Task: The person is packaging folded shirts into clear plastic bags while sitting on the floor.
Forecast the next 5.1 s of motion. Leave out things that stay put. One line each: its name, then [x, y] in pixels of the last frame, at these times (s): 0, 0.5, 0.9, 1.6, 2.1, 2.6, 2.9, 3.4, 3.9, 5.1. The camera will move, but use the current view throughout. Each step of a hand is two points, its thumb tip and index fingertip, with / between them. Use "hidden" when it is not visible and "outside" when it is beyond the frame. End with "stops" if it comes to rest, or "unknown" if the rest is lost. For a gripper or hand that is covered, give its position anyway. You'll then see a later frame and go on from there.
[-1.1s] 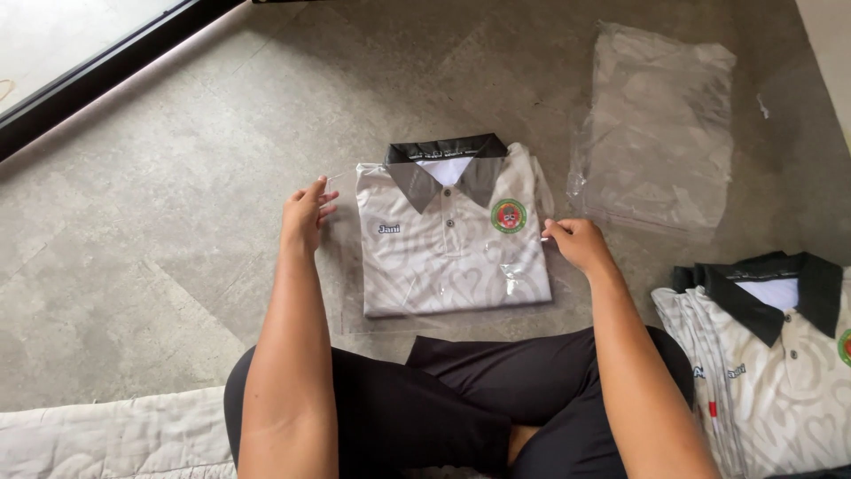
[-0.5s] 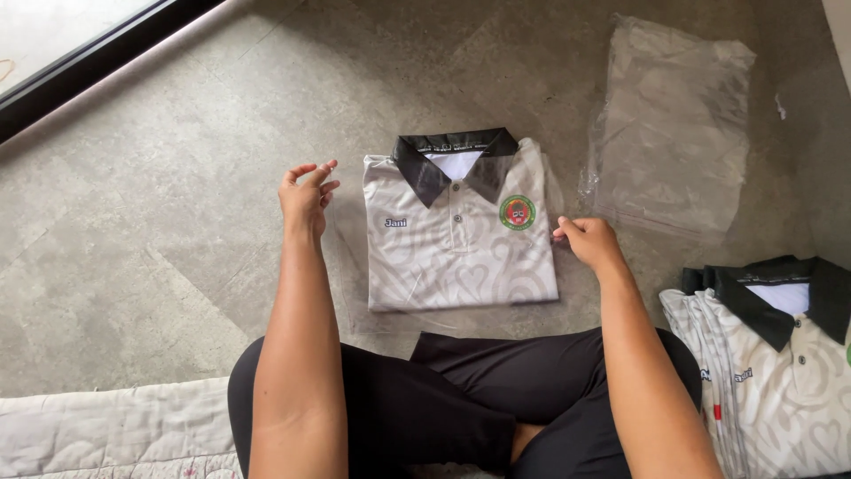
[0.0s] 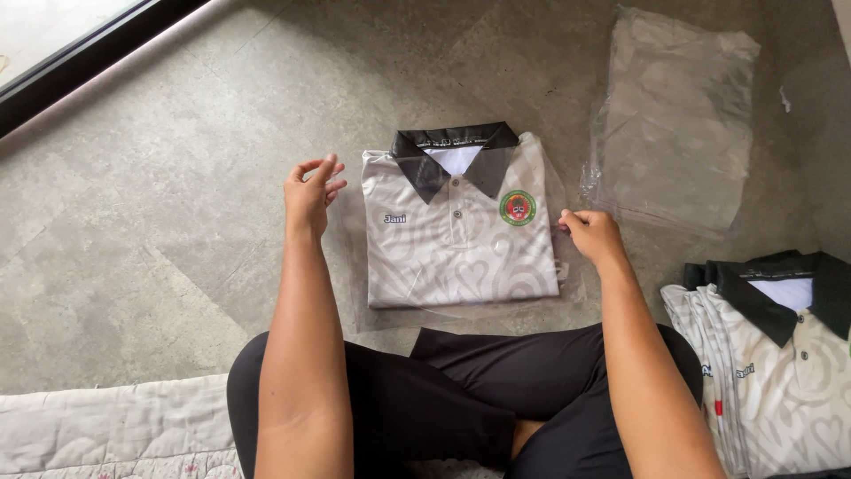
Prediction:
clear plastic bag: [455, 236] [456, 235] [456, 234] [455, 231] [455, 229] [452, 227] [447, 223] [443, 217] [421, 208] [313, 237]
left hand: [332, 157]/[319, 163] [338, 175]/[324, 169] [352, 181]/[341, 181] [336, 171]/[334, 167] [320, 167]/[315, 164] [316, 170]/[305, 166] [309, 180]/[304, 174] [442, 235]/[458, 201] [412, 204]/[396, 166] [385, 243]/[357, 208]
right hand: [563, 215]/[561, 225] [566, 214]/[566, 220] [568, 213]/[569, 218] [566, 213]/[566, 220] [566, 211]/[568, 215] [519, 230]/[516, 201] [512, 236]/[515, 210] [513, 227]/[512, 199] [515, 227]/[514, 195] [516, 253]/[515, 224]

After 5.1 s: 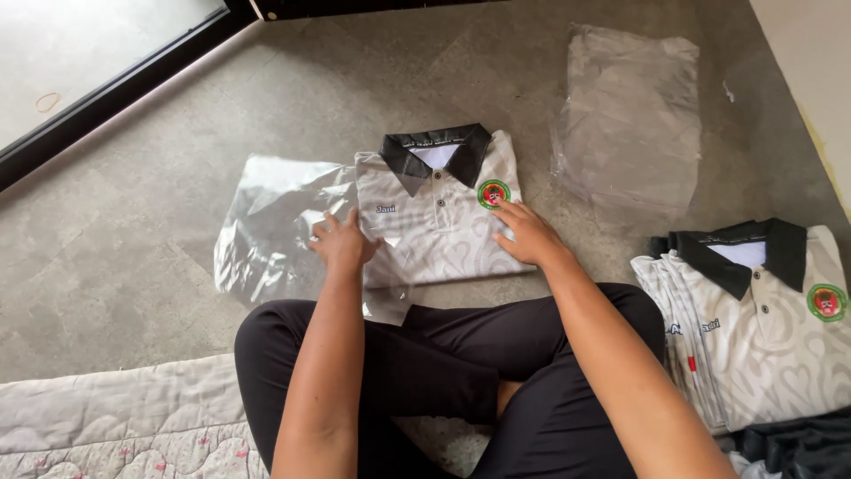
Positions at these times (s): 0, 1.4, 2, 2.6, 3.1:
clear plastic bag: [316, 237] [295, 263] [289, 261] [295, 256] [300, 239]
folded white polo shirt with black collar: [440, 210] [440, 209] [439, 211] [468, 218] [477, 211]
left hand: [380, 239]/[354, 211] [387, 237]/[359, 207] [382, 216]/[355, 206] [383, 213]/[354, 205] [391, 241]/[365, 210]
right hand: [497, 240]/[494, 215] [457, 258]/[446, 220] [439, 255]/[422, 221] [427, 224]/[453, 200] [433, 207]/[462, 188]

